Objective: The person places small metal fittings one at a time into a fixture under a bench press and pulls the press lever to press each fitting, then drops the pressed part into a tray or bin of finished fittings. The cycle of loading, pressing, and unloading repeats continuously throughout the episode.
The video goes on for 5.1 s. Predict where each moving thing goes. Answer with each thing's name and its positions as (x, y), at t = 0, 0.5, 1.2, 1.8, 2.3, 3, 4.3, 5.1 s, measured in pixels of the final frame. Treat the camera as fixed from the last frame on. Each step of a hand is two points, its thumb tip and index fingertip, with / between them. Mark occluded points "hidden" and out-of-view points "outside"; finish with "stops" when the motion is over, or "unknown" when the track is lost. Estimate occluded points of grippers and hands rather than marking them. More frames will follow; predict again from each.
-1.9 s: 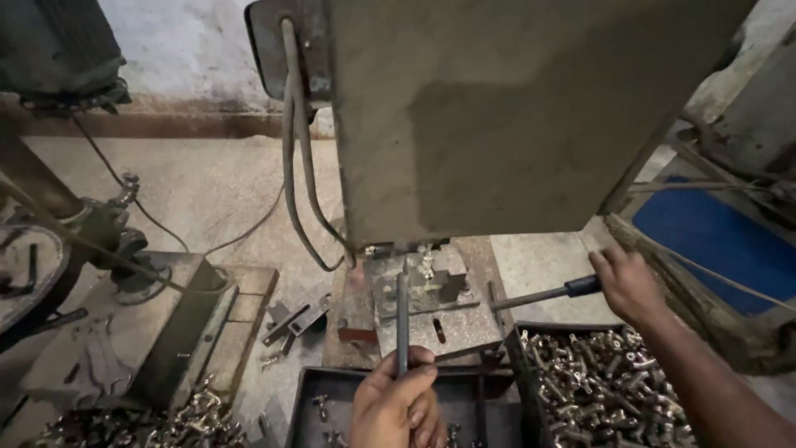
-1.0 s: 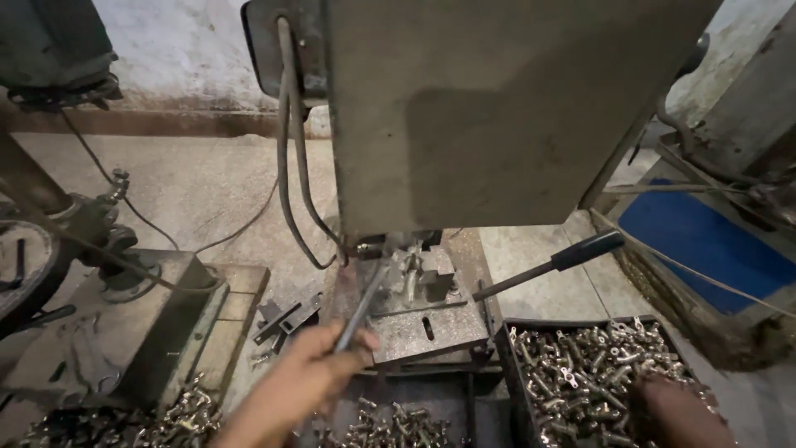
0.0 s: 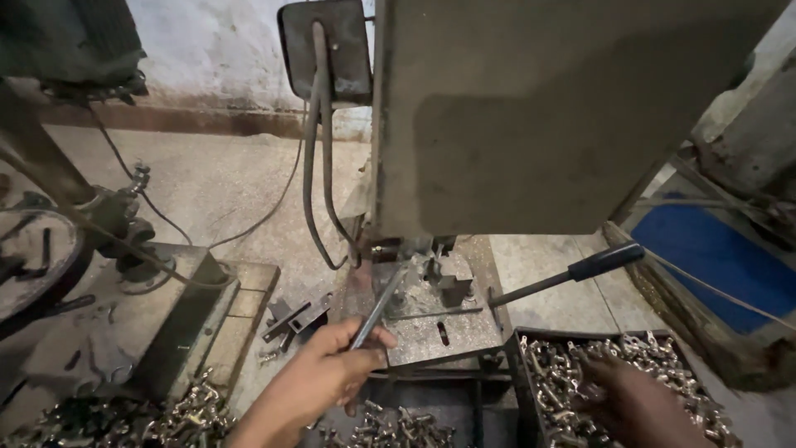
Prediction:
gray steel clamp handle: (377, 312) (411, 325) (414, 322) (416, 327) (375, 317) (379, 313) (411, 323) (408, 324)
press lever with black grip: (567, 276) (567, 276) (566, 304) (576, 280) (576, 280) (576, 280) (568, 292) (576, 280)
small metal fitting: (582, 361) (436, 268) (441, 266) (441, 266) (441, 266) hidden hidden hidden
small metal fitting: hidden hidden hidden hidden hidden (574, 358) (437, 267) (437, 267)
left hand: (378, 362)/(389, 349) (441, 375)/(440, 362) (445, 373)/(444, 363) (442, 378)/(444, 369) (374, 363)/(389, 348) (378, 360)/(391, 347) (442, 375)/(442, 365) (427, 382)/(427, 371)
right hand: (584, 403)/(580, 375) (449, 298)/(452, 290) (595, 281)/(600, 285) (631, 414)/(620, 372) (648, 410)/(653, 407) (582, 367)/(571, 362) (605, 264)/(603, 267) (574, 390)/(572, 387)

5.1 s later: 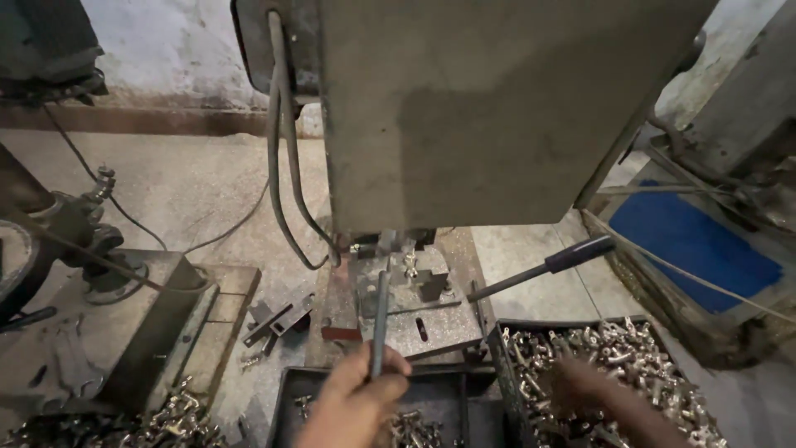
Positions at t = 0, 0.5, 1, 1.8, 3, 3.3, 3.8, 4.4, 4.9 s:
gray steel clamp handle: (381, 321) (350, 315) (354, 316) (387, 325) (356, 312) (357, 314) (363, 319) (391, 321) (389, 323)
press lever with black grip: (544, 269) (544, 269) (544, 269) (546, 286) (547, 268) (547, 268) (547, 268) (550, 279) (546, 302)
small metal fitting: hidden hidden (427, 317) (412, 264) (412, 264) (412, 264) hidden hidden hidden
left hand: (400, 379)/(400, 368) (345, 374)/(362, 356) (352, 371)/(367, 354) (414, 380)/(412, 365) (357, 367)/(368, 351) (355, 372)/(369, 352) (370, 375)/(380, 359) (416, 375)/(416, 362) (415, 373)/(417, 361)
right hand: (552, 378)/(550, 376) (539, 394)/(527, 389) (425, 338)/(416, 300) (592, 256)/(582, 256) (577, 346)/(574, 343) (521, 321)/(519, 311) (422, 304)/(416, 287) (593, 244)/(594, 240) (583, 283)/(577, 279)

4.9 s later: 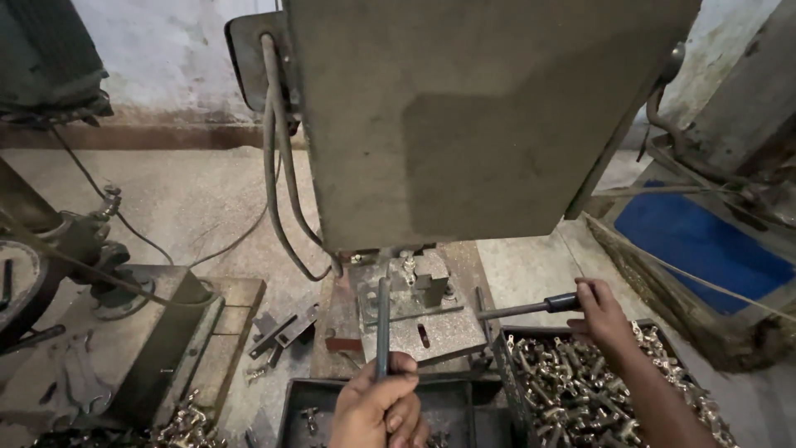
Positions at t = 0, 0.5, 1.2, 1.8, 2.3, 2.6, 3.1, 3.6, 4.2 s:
gray steel clamp handle: (383, 330) (379, 333) (344, 329) (383, 335) (382, 335) (381, 335) (344, 333) (346, 328) (358, 330)
press lever with black grip: (544, 306) (542, 279) (542, 279) (539, 275) (542, 309) (546, 295) (534, 281) stops
small metal fitting: hidden hidden (465, 321) (398, 279) (398, 279) (398, 279) (398, 279) hidden hidden
left hand: (409, 381)/(412, 368) (410, 387)/(409, 374) (346, 380)/(357, 365) (412, 387)/(410, 375) (412, 386)/(409, 374) (412, 389)/(409, 378) (345, 384)/(356, 371) (351, 385)/(362, 369) (377, 392)/(385, 377)
right hand: (582, 286)/(577, 282) (573, 397)/(574, 387) (485, 357)/(460, 334) (550, 251)/(557, 249) (576, 284)/(572, 289) (627, 258)/(607, 268) (560, 409)/(561, 409) (414, 321)/(414, 297) (398, 298)/(412, 296)

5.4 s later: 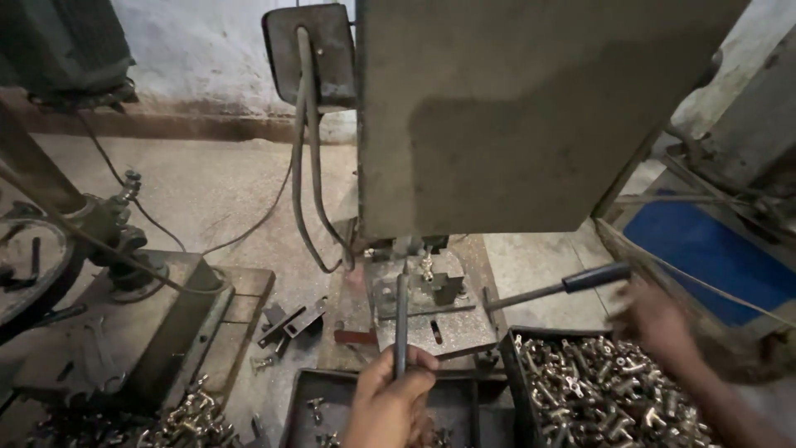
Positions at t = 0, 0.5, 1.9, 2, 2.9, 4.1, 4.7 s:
gray steel clamp handle: (402, 326) (375, 316) (402, 327) (406, 328) (405, 327) (372, 314) (370, 313)
press lever with black grip: (560, 287) (560, 287) (560, 287) (560, 287) (567, 295) (565, 272) (565, 272)
left hand: (428, 378)/(428, 367) (379, 364)/(384, 357) (420, 388)/(423, 374) (441, 387)/(440, 375) (434, 378)/(433, 368) (374, 367)/(385, 355) (373, 366)/(383, 356)
right hand: (621, 317)/(617, 313) (607, 409)/(605, 404) (454, 302)/(447, 289) (495, 280)/(500, 275) (612, 269)/(613, 280) (562, 418)/(557, 414) (559, 422)/(549, 414)

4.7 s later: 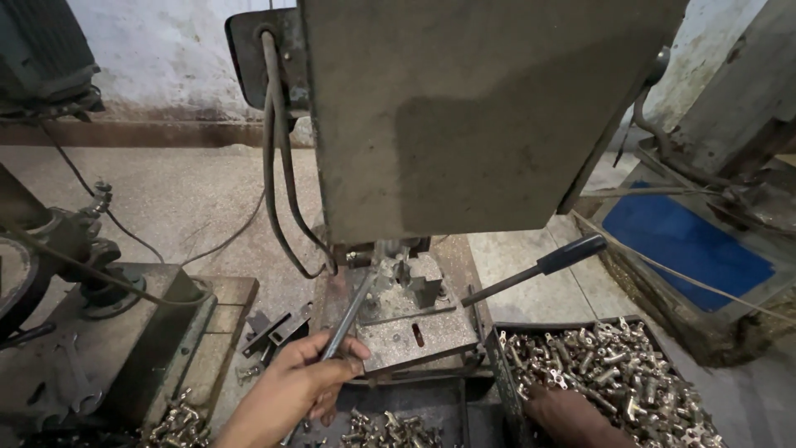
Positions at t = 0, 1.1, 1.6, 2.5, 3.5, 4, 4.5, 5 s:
gray steel clamp handle: (348, 319) (349, 315) (360, 319) (382, 326) (361, 327) (357, 323) (364, 321) (369, 323)
press lever with black grip: (536, 270) (536, 270) (536, 270) (540, 298) (539, 270) stops
small metal fitting: hidden (419, 324) (405, 268) (406, 270) (406, 270) hidden hidden hidden
small metal fitting: hidden hidden hidden hidden hidden (564, 355) (410, 276) (404, 271)
left hand: (352, 371)/(362, 361) (353, 364)/(362, 355) (376, 382)/(382, 372) (415, 383)/(417, 369) (372, 388)/(376, 380) (369, 385)/(374, 374) (374, 385)/(380, 374) (389, 382)/(395, 371)
right hand: (545, 415)/(535, 408) (422, 335)/(427, 319) (403, 292)/(412, 283) (567, 279)/(568, 276) (589, 396)/(585, 390) (562, 371)/(563, 355) (416, 304)/(421, 296) (409, 293)/(416, 287)

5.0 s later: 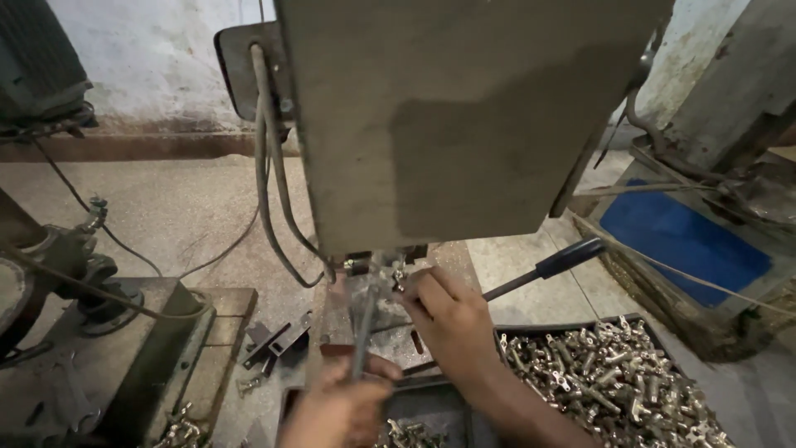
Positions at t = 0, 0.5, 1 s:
gray steel clamp handle: (364, 332) (381, 335) (381, 332)
press lever with black grip: (534, 274) (537, 286) (538, 299)
left hand: (386, 392)/(392, 381) (410, 385)/(412, 372) (412, 382)/(414, 369)
right hand: (405, 302)/(411, 295) (567, 259)/(570, 259) (575, 278)/(579, 272)

